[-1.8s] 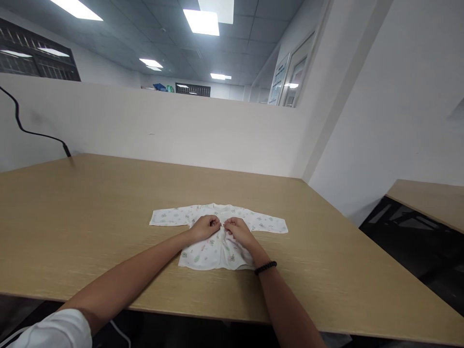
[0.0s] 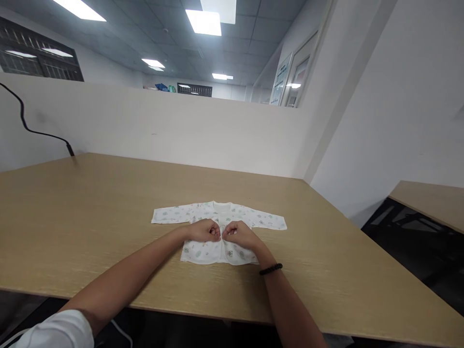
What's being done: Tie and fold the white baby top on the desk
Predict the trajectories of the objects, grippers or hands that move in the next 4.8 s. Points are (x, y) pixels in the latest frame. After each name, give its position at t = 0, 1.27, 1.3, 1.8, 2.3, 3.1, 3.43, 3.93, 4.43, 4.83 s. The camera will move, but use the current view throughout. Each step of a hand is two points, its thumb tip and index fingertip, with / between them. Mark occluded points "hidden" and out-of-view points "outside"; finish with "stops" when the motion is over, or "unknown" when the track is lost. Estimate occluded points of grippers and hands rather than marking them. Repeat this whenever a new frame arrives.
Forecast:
white patterned baby top: (220, 235) (220, 232) (220, 232) (221, 240) (223, 229) (227, 216) (227, 216) (228, 235) stops
left hand: (220, 242)/(217, 242) (216, 224)/(210, 211) (215, 224)/(209, 210) (196, 214)/(195, 212) (197, 198)/(195, 199) (207, 214)/(194, 217) (212, 228)/(219, 225) (220, 234)/(224, 227) (223, 242)/(229, 227) unknown
right hand: (227, 238)/(223, 240) (231, 225)/(232, 216) (231, 227)/(232, 217) (254, 219)/(255, 209) (258, 207)/(259, 207) (269, 217)/(271, 214) (243, 222)/(241, 217) (257, 227)/(260, 225) unknown

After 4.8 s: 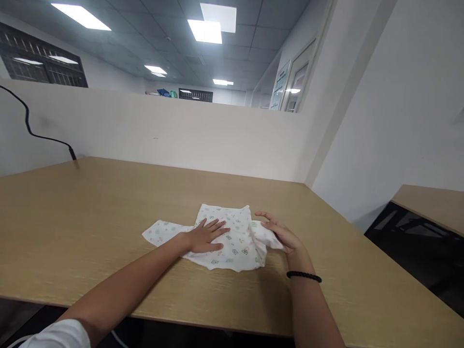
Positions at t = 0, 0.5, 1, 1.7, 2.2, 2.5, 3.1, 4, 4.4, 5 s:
white patterned baby top: (228, 240) (227, 240) (227, 240) (219, 238) (217, 238) (225, 239) (224, 238) (226, 237) (228, 232) (227, 228)
right hand: (262, 225)/(257, 216) (245, 223)/(244, 221) (242, 230)/(245, 219) (216, 252)/(214, 231) (215, 252)/(215, 230) (227, 228)/(221, 228) (231, 235)/(233, 236) (260, 275)/(249, 260) (254, 257)/(248, 252) (264, 264)/(252, 248)

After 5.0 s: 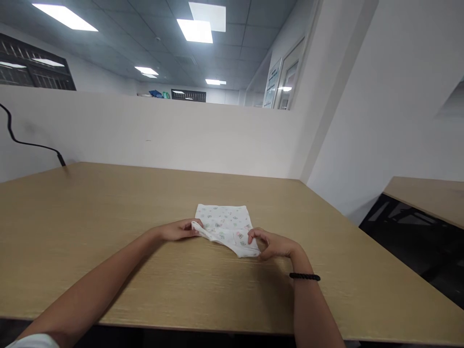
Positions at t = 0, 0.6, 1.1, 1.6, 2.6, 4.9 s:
left hand: (201, 234)/(204, 235) (198, 249)/(209, 244) (202, 253)/(216, 240) (203, 228)/(209, 230) (206, 223)/(204, 221) unknown
right hand: (262, 262)/(250, 246) (254, 243)/(248, 239) (251, 248)/(249, 245) (252, 231)/(253, 237) (253, 225)/(254, 231) (224, 238)/(229, 224)

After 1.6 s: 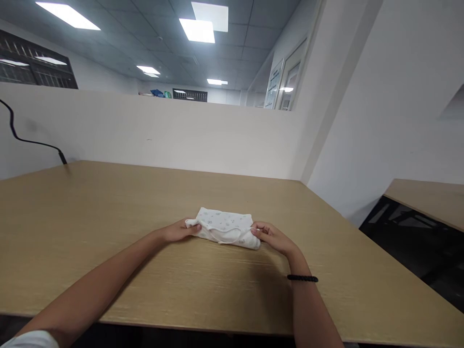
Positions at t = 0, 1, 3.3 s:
left hand: (203, 228)/(209, 230) (206, 223)/(204, 221) unknown
right hand: (252, 232)/(253, 238) (253, 225)/(254, 232) (224, 239)/(229, 224)

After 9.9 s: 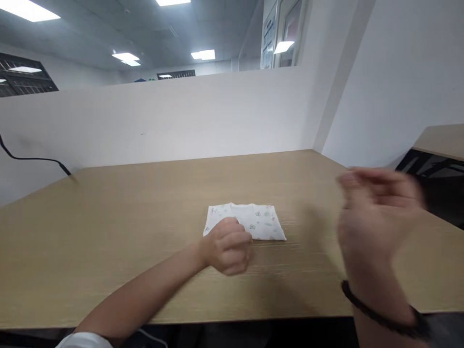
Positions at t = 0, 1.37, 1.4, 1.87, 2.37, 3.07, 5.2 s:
white patterned baby top: (245, 220) (253, 275) (259, 287) outside (336, 347) (287, 314) (283, 322)
left hand: (246, 256)/(243, 257) (237, 244)/(226, 242) (239, 253)/(227, 249) outside/(279, 346) outside/(312, 316) (287, 297)/(286, 289) (285, 295)/(276, 301)

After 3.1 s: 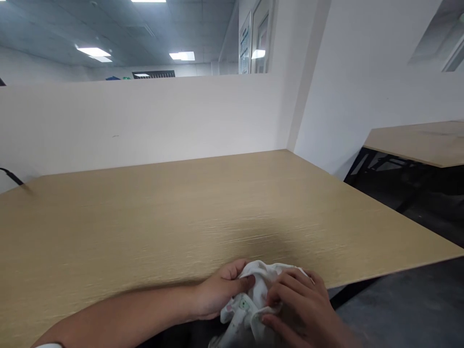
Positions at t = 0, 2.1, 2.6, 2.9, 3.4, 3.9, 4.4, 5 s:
white patterned baby top: (257, 299) (254, 306) (268, 305) (276, 316) (262, 312) (255, 316) (248, 317) (259, 318)
left hand: (258, 282)/(258, 277) (256, 281)/(250, 290) (249, 287)/(260, 291) outside/(267, 338) (259, 314)/(258, 313) (259, 312)/(252, 312) (257, 310)/(250, 314) (261, 322)/(253, 303)
right hand: (265, 312)/(270, 309) (269, 321)/(268, 327) (301, 290)/(297, 290) unknown

